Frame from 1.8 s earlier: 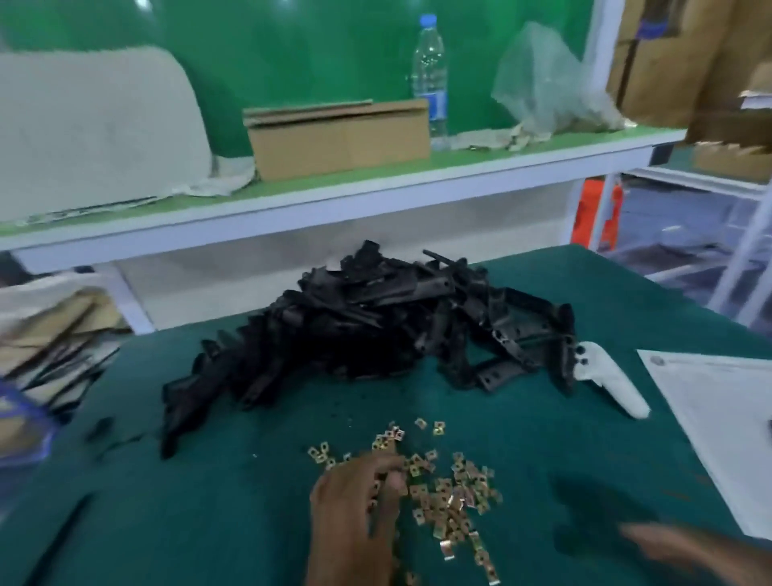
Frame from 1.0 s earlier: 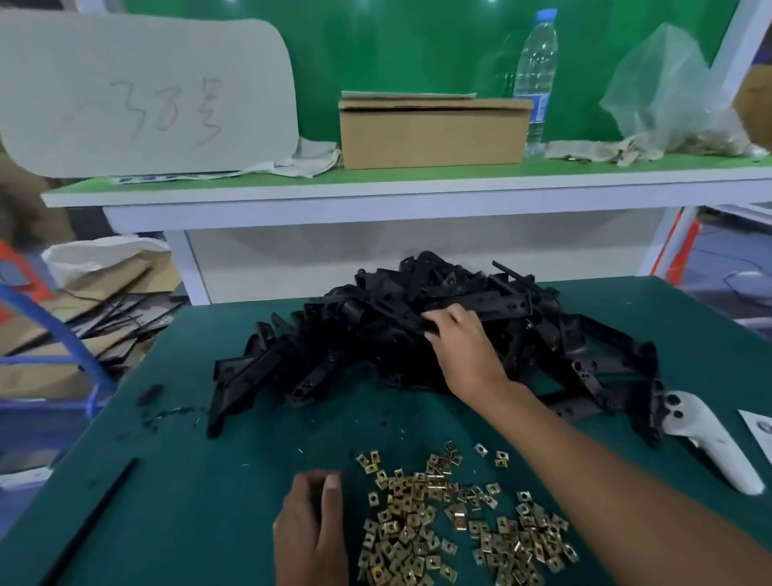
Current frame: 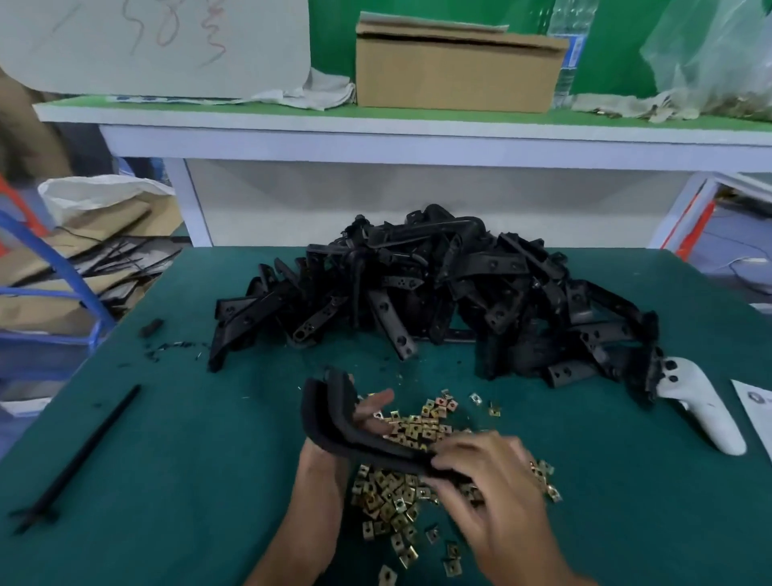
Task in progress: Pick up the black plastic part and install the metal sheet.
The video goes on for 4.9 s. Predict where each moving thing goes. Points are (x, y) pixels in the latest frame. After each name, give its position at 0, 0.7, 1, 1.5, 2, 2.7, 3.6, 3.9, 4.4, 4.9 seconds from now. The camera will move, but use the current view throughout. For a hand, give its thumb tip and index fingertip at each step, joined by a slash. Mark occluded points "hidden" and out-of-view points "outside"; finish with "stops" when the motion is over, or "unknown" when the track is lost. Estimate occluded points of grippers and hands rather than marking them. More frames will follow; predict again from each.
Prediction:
black angled plastic part: (340, 445) (344, 482) (342, 466) (360, 483) (355, 481) (357, 482) (365, 491) stops
black angled plastic part: (357, 435) (388, 471) (424, 546) stops
small brass metal clip: hidden hidden hidden (455, 412) (422, 391) (414, 405) (422, 402) (416, 408) (408, 416) (399, 422)
left hand: (348, 415)/(383, 388) (353, 420)/(359, 425) (347, 416)/(339, 412) (366, 416)/(359, 414) (389, 420)/(372, 414) (384, 427)/(377, 415) (395, 435)/(385, 415) (394, 429)/(391, 409) stops
right hand: (425, 474)/(429, 456) (442, 455)/(437, 417) (438, 446)/(433, 424) (458, 430)/(450, 407) (426, 391)/(413, 391) (420, 402)/(413, 403) (429, 407)/(413, 398) (419, 417)/(408, 397) (415, 413)/(406, 413) (413, 406)/(398, 411)

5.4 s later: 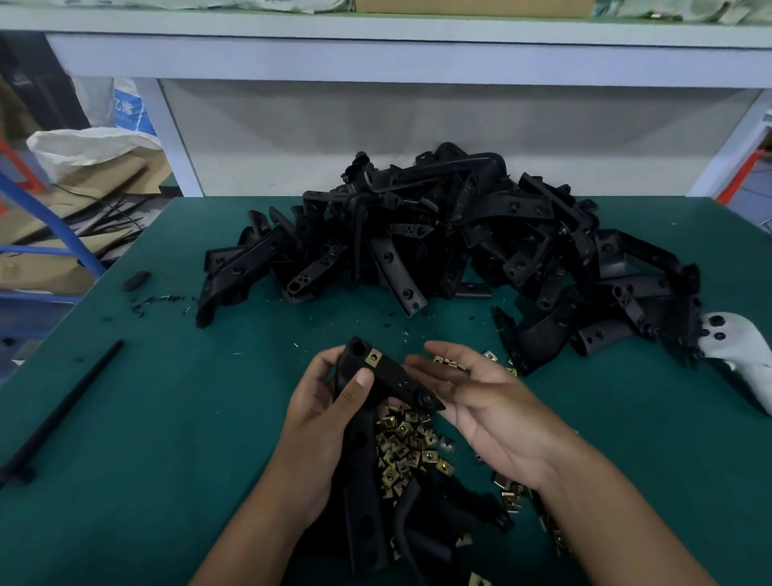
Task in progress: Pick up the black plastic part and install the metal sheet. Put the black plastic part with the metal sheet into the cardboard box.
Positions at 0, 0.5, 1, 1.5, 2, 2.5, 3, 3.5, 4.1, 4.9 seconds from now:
black angled plastic part: (359, 441) (353, 445) (354, 448) (356, 450) (359, 456) (360, 455) (357, 455) (358, 453) (355, 452) outside
small brass metal clip: (374, 358) (365, 356) (368, 358) (372, 360) (378, 363) (379, 364) (369, 359) (372, 359) (363, 357) outside
small brass metal clip: (444, 361) (431, 362) (436, 356) (430, 367) (417, 379) (414, 380) (409, 378) (406, 378) (395, 380) outside
left hand: (372, 373)/(373, 365) (391, 400)/(373, 367) (394, 397)/(373, 362) (398, 402)/(377, 364) (405, 407)/(382, 365) (405, 406)/(381, 367) (399, 400)/(378, 369) (399, 395)/(377, 363) (391, 389)/(371, 363) outside
right hand: (435, 396)/(419, 350) (437, 363)/(419, 352) (435, 364)/(419, 361) (433, 364)/(429, 355) (425, 371)/(422, 369) (418, 373)/(414, 377) (434, 356)/(408, 368) (420, 373)/(408, 372) (399, 408)/(397, 374) outside

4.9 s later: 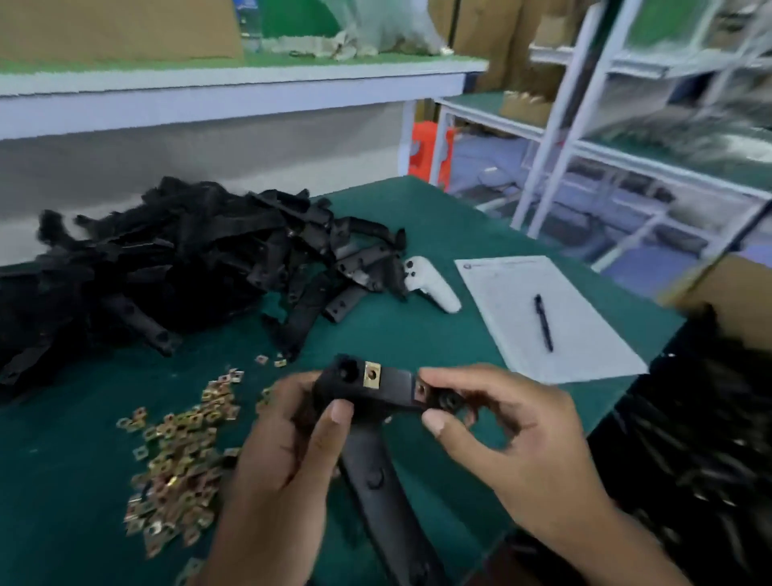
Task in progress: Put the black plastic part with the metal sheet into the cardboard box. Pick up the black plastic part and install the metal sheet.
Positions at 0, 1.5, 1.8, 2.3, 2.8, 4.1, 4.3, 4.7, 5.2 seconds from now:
black angled plastic part: hidden (294, 528) (293, 521) (243, 507) (246, 507) (230, 504) (202, 504) (178, 497) (169, 506)
small brass metal clip: hidden hidden (344, 429) (249, 387) (238, 406) (212, 429) (170, 416) (130, 417) (147, 423)
left hand: (340, 389)/(357, 388) (289, 469)/(249, 424) (296, 472)/(261, 433) (245, 474)/(242, 443) (236, 437)/(255, 426) (214, 436)/(223, 414) (175, 427)/(187, 401) (133, 430)/(158, 401) (172, 442)/(192, 412)
right hand: (427, 414)/(420, 378) (351, 453)/(332, 439) (343, 418)/(338, 404) (252, 380)/(228, 386) (243, 401)/(231, 404) (240, 400)/(208, 412) (259, 378)/(238, 370) (245, 436)/(243, 415) (251, 399)/(241, 391)

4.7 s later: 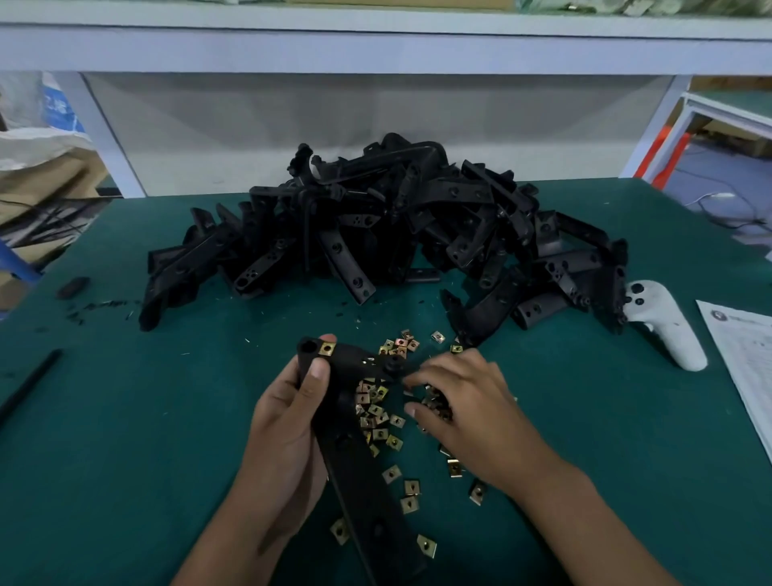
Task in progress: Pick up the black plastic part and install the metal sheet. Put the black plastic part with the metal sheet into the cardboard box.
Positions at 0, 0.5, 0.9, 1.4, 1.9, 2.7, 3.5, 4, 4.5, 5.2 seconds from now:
black angled plastic part: (344, 445) (341, 453) (349, 462) (350, 471) (349, 470) (358, 453) (409, 440) outside outside hidden
small brass metal clip: (327, 349) (344, 362) (361, 371) (376, 380) (374, 376) (352, 365) (377, 373) outside outside hidden
small brass metal clip: hidden (425, 369) (426, 371) (423, 390) (417, 397) (394, 372) (424, 372) outside outside hidden
left hand: (327, 362)/(351, 343) (372, 397)/(374, 365) (390, 404)/(389, 377) (393, 421)/(385, 380) (389, 415)/(381, 377) (379, 388)/(363, 372) (374, 390)/(371, 363) outside outside (301, 355)/(318, 350)
right hand: (403, 407)/(402, 383) (422, 373)/(417, 362) (429, 375)/(423, 333) (423, 385)/(415, 349) (421, 386)/(419, 347) (403, 415)/(410, 353) (423, 384)/(452, 331) outside outside (521, 391)/(517, 403)

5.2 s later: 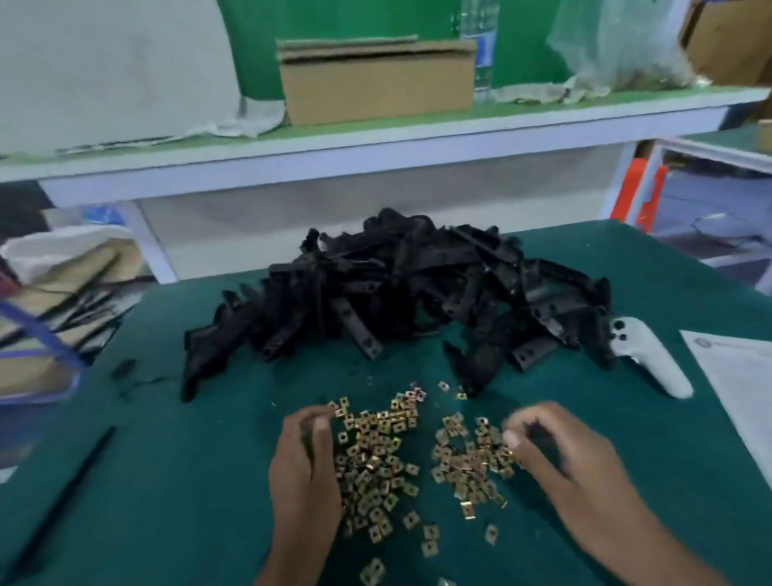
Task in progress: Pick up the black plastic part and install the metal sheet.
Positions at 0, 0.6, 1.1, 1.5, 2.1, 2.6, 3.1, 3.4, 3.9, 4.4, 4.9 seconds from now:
black angled plastic part: (485, 356) (464, 353) (332, 458) (337, 450) (367, 488) (392, 522) (391, 525) (388, 523) (390, 525) (382, 515) (367, 485)
small brass metal clip: hidden hidden hidden hidden (408, 409) (407, 419) (396, 445) (394, 450) (392, 453) (386, 445) (346, 427)
left hand: (318, 415)/(333, 409) (334, 419)/(335, 407) (311, 436)/(317, 446) (326, 414)/(337, 437) (367, 436)/(364, 432) (411, 474)/(411, 475) (415, 481)/(412, 479) (415, 480)/(389, 459) (414, 477)/(395, 445) (406, 468)/(386, 436) (366, 438)/(350, 428)
right hand: (505, 429)/(504, 441) (476, 358)/(480, 343) (390, 432)/(365, 417) (379, 489)/(373, 460) (414, 405)/(399, 402) (408, 422)/(405, 417) (399, 440)/(395, 440) (405, 425)/(398, 439) (400, 434)/(394, 446) (397, 433)/(396, 430) (422, 399)/(410, 404)

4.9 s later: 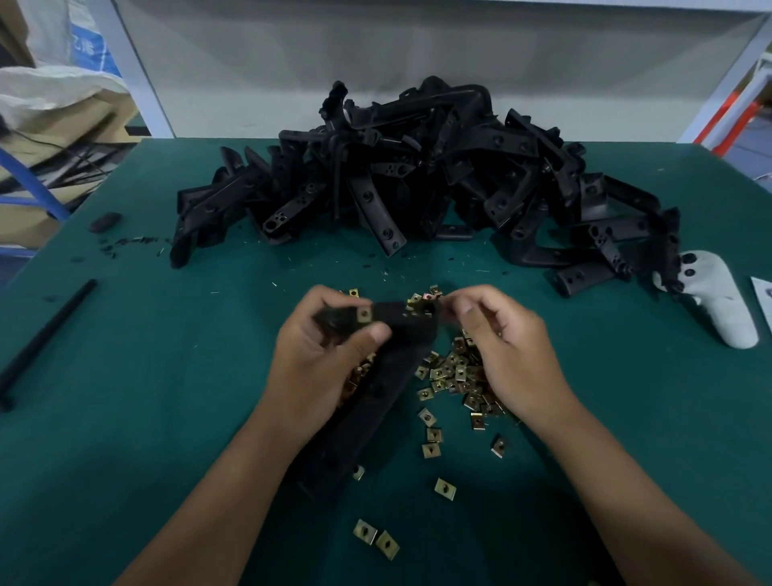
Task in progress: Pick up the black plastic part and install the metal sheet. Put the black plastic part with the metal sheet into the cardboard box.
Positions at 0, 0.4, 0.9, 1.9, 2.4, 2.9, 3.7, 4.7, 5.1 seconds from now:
black angled plastic part: (380, 381) (356, 344) (398, 384) (402, 412) (397, 418) (394, 417) (386, 401) (422, 398) outside
small brass metal clip: (364, 314) (369, 318) (374, 323) (387, 351) (390, 353) (385, 349) (370, 338) (395, 332) outside
small brass metal clip: hidden (423, 360) (460, 310) (433, 344) (434, 337) (431, 337) (417, 319) (444, 321) outside
left hand: (387, 330)/(368, 317) (331, 295)/(334, 295) (413, 341)/(408, 316) (436, 378)/(420, 339) (444, 379)/(427, 329) (435, 377)/(422, 330) (416, 354)/(410, 312) (414, 355)/(413, 320) outside
right hand: (458, 299)/(440, 304) (417, 369)/(422, 353) (466, 304)/(458, 301) (436, 336)/(429, 331) (436, 331)/(433, 330) (442, 330)/(427, 326) (426, 347)/(418, 297) (445, 329)/(436, 303) outside

